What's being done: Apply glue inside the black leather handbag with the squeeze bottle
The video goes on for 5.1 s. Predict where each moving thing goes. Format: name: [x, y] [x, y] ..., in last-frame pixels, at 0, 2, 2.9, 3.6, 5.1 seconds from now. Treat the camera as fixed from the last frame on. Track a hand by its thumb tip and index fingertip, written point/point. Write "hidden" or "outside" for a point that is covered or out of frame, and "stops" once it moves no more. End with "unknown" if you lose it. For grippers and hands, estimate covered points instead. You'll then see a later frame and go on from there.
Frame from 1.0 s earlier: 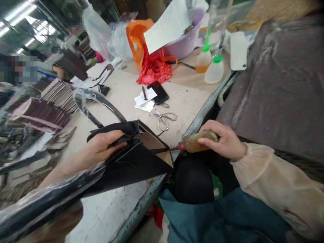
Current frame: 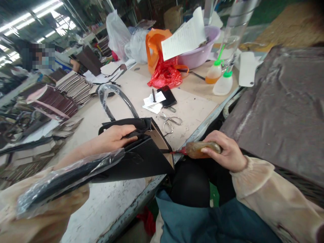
left hand: [139, 137]/[133, 140] [142, 133]/[137, 136] [141, 133]/[138, 136] [140, 134]/[135, 138] [141, 145]/[135, 148]
right hand: [203, 149]/[204, 145] [204, 151]/[204, 145] [202, 153]/[204, 146] stops

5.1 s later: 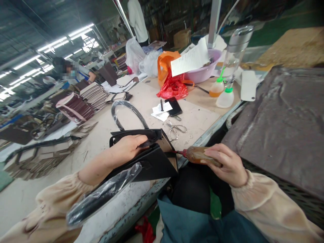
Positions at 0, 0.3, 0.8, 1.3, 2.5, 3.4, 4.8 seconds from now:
amber glue squeeze bottle with red nozzle: [200, 155] [202, 152] [202, 147] [200, 153] [203, 149] [206, 146] [204, 138]
right hand: [204, 160]/[205, 155] [206, 157]/[207, 151] [207, 154]/[210, 147] [204, 155]/[205, 150] [206, 152]/[209, 145] [209, 150]/[213, 142] [207, 142]/[213, 135]

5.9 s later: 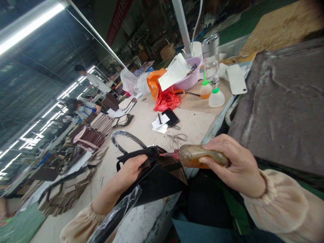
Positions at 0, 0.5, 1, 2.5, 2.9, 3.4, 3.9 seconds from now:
amber glue squeeze bottle with red nozzle: [198, 157] [199, 155] [199, 155] [196, 149] [197, 150] [200, 153] [199, 153]
right hand: [202, 158]/[204, 151] [202, 154]/[206, 149] [203, 154]/[206, 149] [199, 148]/[202, 143] [200, 149]/[203, 144] [203, 153]/[206, 148] [202, 152]/[204, 147]

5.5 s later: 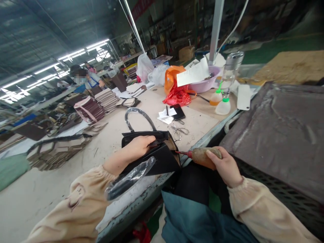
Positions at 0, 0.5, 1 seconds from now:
amber glue squeeze bottle with red nozzle: [205, 157] [198, 154] [199, 153]
right hand: [208, 151]/[209, 152] [199, 150]/[203, 147] [200, 149]/[203, 146]

